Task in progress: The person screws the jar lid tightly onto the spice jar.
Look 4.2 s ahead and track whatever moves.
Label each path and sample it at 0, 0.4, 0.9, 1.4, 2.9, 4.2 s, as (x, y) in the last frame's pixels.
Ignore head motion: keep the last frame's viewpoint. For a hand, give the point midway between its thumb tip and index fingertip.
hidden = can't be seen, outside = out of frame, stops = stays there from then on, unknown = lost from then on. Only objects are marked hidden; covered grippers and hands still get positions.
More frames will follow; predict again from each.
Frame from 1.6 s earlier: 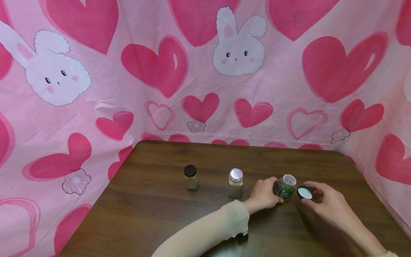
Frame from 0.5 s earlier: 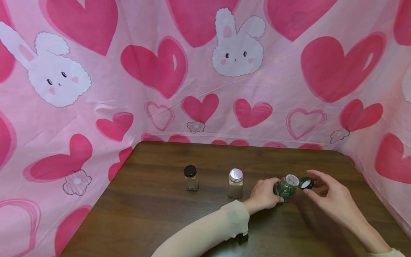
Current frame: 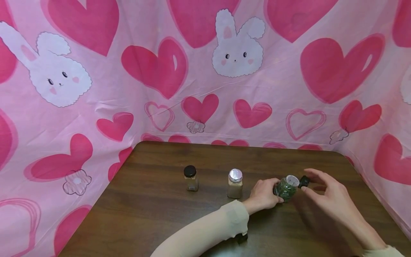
black jar lid: (304, 182) (301, 180) (298, 179) (296, 179) (293, 180) (291, 180)
right hand: (306, 181) (302, 179) (298, 179) (296, 179) (292, 180) (295, 182)

